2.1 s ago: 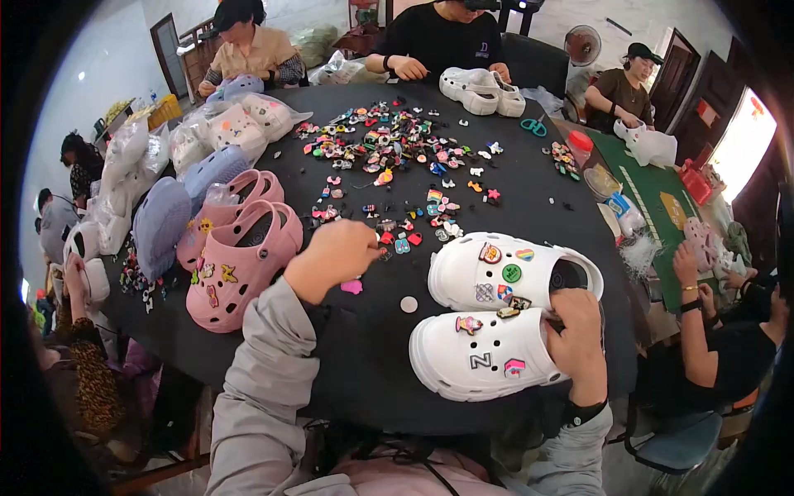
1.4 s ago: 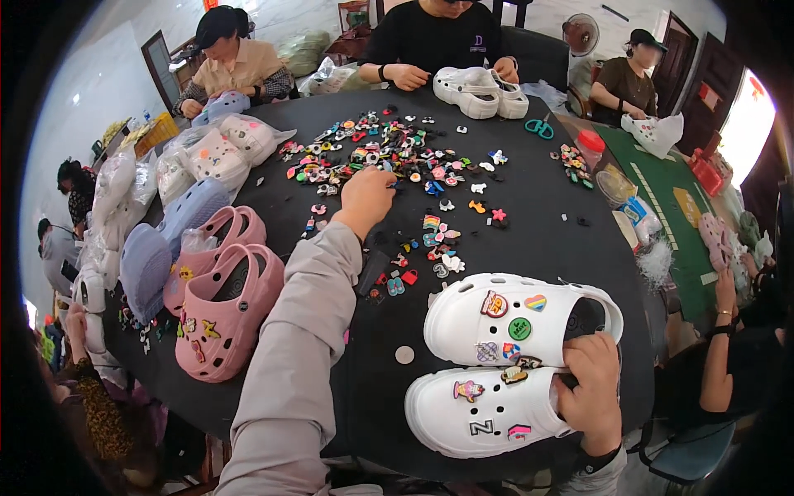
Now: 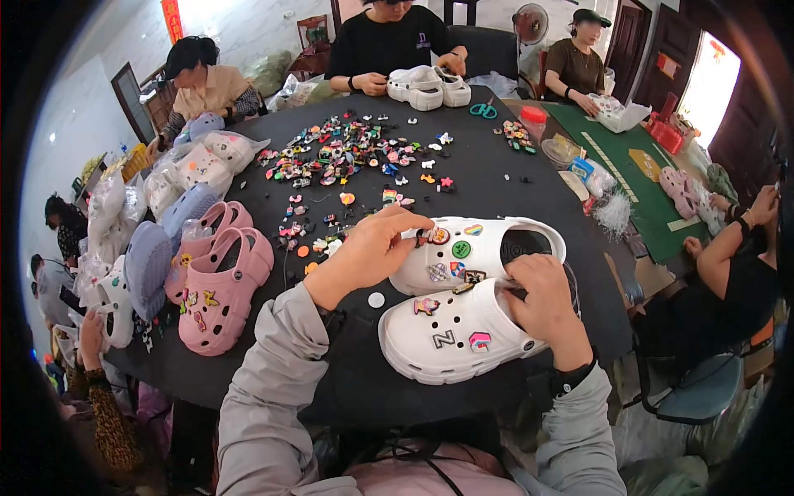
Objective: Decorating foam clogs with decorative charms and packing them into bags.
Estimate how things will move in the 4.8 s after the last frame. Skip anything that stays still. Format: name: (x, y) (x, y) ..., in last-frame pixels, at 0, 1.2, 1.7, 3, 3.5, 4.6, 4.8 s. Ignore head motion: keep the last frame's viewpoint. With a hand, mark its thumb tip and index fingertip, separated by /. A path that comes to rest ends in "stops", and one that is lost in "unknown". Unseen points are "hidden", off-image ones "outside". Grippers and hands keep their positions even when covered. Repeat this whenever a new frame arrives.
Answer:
dark red and black charm: (422, 234) (458, 311) (453, 312) hidden hidden hidden hidden
white and gold charm: hidden hidden hidden hidden hidden (372, 169) (413, 221)
left hand: (408, 243)/(423, 219) (440, 326)/(449, 310) (441, 324)/(453, 296) (388, 267)/(393, 258) (369, 228)/(373, 221) (371, 174)/(372, 179) (404, 219)/(406, 216)

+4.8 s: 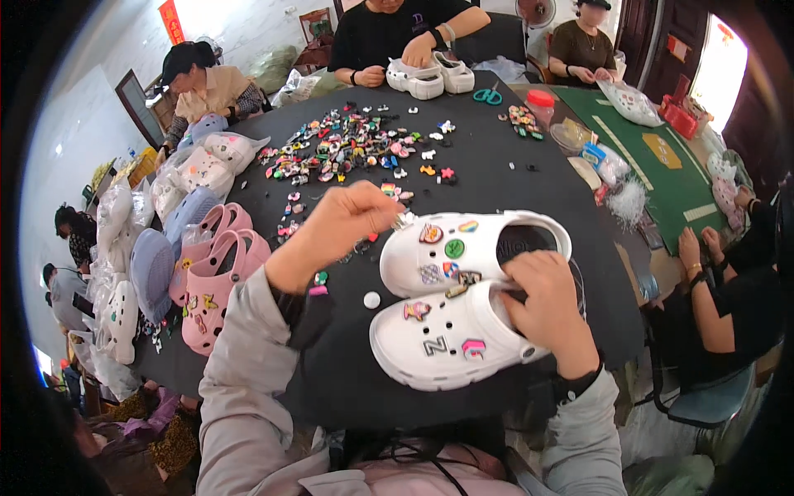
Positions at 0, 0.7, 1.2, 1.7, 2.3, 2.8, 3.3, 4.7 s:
pair of white clogs: (464, 295) (476, 309) (480, 308) (481, 308) (483, 306) (471, 301) (465, 305) (637, 244)
white and gold charm: (404, 221) (439, 301) (447, 319) hidden hidden (452, 314) (449, 315) hidden
left hand: (394, 219)/(397, 216) (435, 329)/(437, 315) (429, 326)/(437, 319) (442, 337)/(466, 310) (442, 338)/(476, 300) (445, 365)/(479, 330) (399, 300)/(417, 266) (376, 307)/(375, 294)
right hand: (503, 297)/(507, 277) (496, 294)/(505, 278) (496, 294)/(505, 278) (495, 293)/(505, 279) (496, 290)/(505, 280) (499, 293)/(507, 280) (503, 290)/(509, 278) (646, 260)/(647, 261)

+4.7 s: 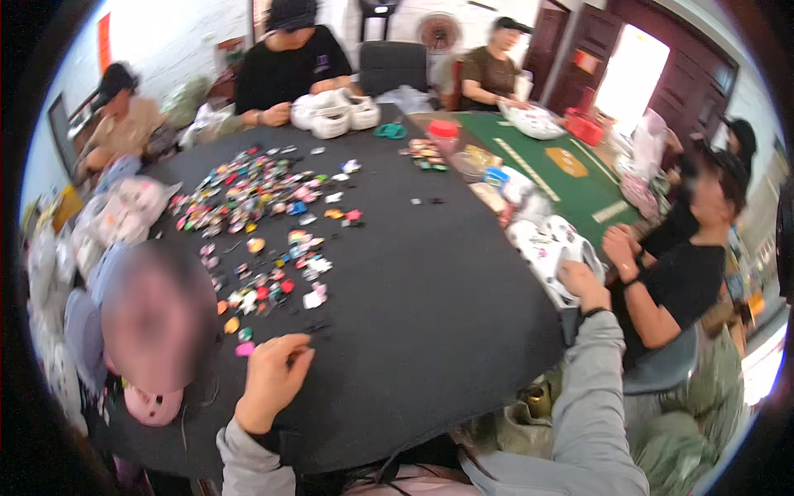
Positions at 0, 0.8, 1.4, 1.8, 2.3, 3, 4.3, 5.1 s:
pair of white clogs: (552, 258) (597, 232) stops
pair of pink clogs: (158, 332) (158, 332) (156, 344) (184, 298) (382, 319) (389, 358) stops
left hand: (309, 354)/(306, 341) (368, 354)/(365, 339) (378, 374)/(387, 344) (358, 356)/(354, 336) (279, 321)/(278, 314) (282, 327)/(280, 320) (224, 263)/(221, 260) (267, 234)/(269, 224)
right hand: (563, 270)/(564, 270) (203, 314)/(191, 299) (160, 326)/(156, 308) (223, 294)/(214, 285) (441, 330)/(446, 322) (423, 364)/(437, 346) (432, 374)/(440, 349) (426, 378)/(436, 354)

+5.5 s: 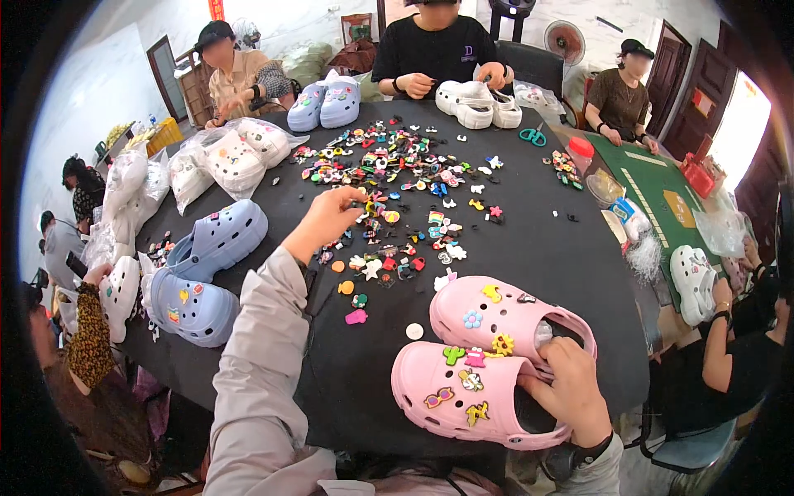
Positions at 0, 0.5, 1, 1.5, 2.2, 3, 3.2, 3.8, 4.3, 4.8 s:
pair of pink clogs: (493, 360) (494, 358) (490, 360) (487, 355) (482, 352) (481, 358) (486, 355) (485, 352) (495, 360) (544, 441)
yellow music note charm: (367, 205) (384, 232) (410, 240) (483, 295) (500, 303) hidden hidden (500, 308) (510, 316) hidden
left hand: (359, 214)/(361, 203) (384, 247)/(388, 227) (402, 252)/(406, 237) (477, 298)/(488, 285) (492, 302)/(514, 284) (496, 318)/(524, 294) (489, 322)/(532, 289) (448, 313)/(474, 269) (362, 313)/(359, 291) (373, 315)/(370, 309)
right hand: (519, 380)/(541, 360) (520, 378)/(543, 359) (520, 380)/(540, 359) (521, 373)/(541, 355) (518, 372)/(538, 355) (515, 374)/(534, 355) (515, 375)/(535, 355) (520, 374)/(538, 357) (528, 382)/(546, 373) (690, 296)/(698, 292)

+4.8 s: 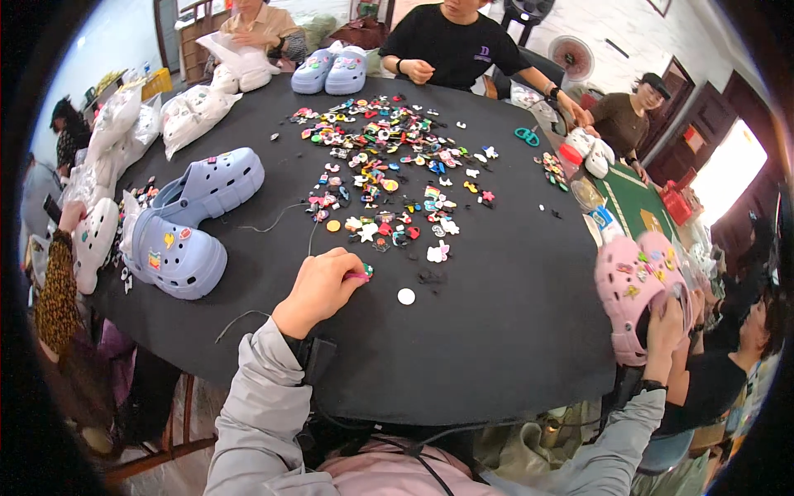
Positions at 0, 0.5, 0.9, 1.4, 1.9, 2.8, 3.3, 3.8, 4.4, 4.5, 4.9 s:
pair of pink clogs: (641, 293) (623, 304) (664, 297) stops
pair of light blue clogs: (191, 221) (191, 221) (191, 221) (191, 221) (190, 245) (163, 233) (460, 141) (540, 286) (524, 291) (526, 291) (524, 303)
handful of pink, yellow and orange charms: (362, 274) (343, 240) (312, 232) (287, 229) hidden hidden (358, 239) (349, 241) (320, 243) stops
left hand: (362, 281)/(360, 274) (347, 235)/(347, 230) (307, 220)/(309, 213) (277, 209)/(277, 210) (384, 240)/(391, 232) (376, 236)/(382, 224) (348, 230)/(353, 224) (311, 221)/(350, 217) (294, 218)/(322, 219) (293, 217)/(320, 218) (291, 213)/(316, 216)
right hand: (659, 304)/(666, 302) (639, 321)/(646, 316) (645, 295)/(649, 288) (436, 161)/(427, 138) (215, 187)/(193, 185) (184, 193)/(174, 191) (507, 94)/(514, 79) (573, 261)/(588, 249) (572, 289)/(572, 250) (565, 281)/(567, 244) (559, 296)/(563, 275)

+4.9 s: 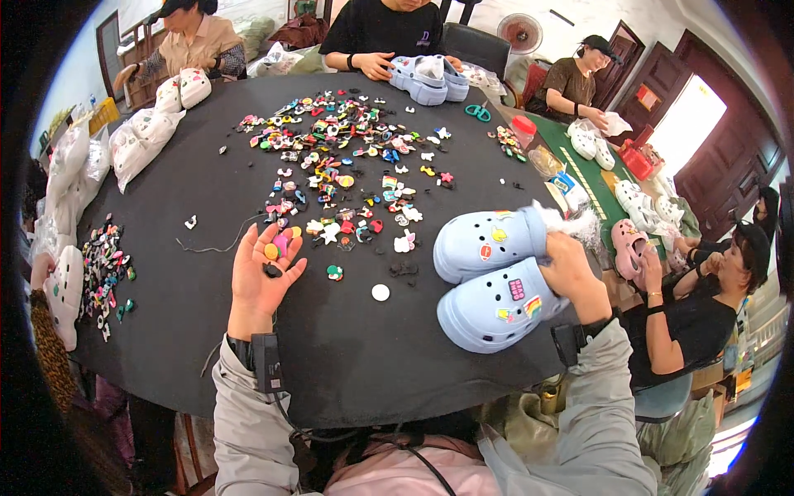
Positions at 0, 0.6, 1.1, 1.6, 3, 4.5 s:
pair of light blue clogs: (499, 278) (495, 290) (469, 325) (469, 333) (468, 328) (468, 326)
handful of pink, yellow and orange charms: (278, 248) (269, 248) (271, 252) (325, 180) hidden hidden
small dark charm: hidden hidden hidden hidden (372, 252) (355, 251)
left hand: (249, 227)/(275, 225) (246, 229)/(268, 225) (247, 231)/(268, 228) (327, 172)/(328, 169) (367, 261)/(367, 246) (352, 260)/(352, 246)
right hand: (533, 266)/(533, 244) (534, 291)/(535, 273) (505, 326)/(508, 298) (512, 339)/(516, 313) (511, 334)/(511, 308) (510, 330)/(521, 292)

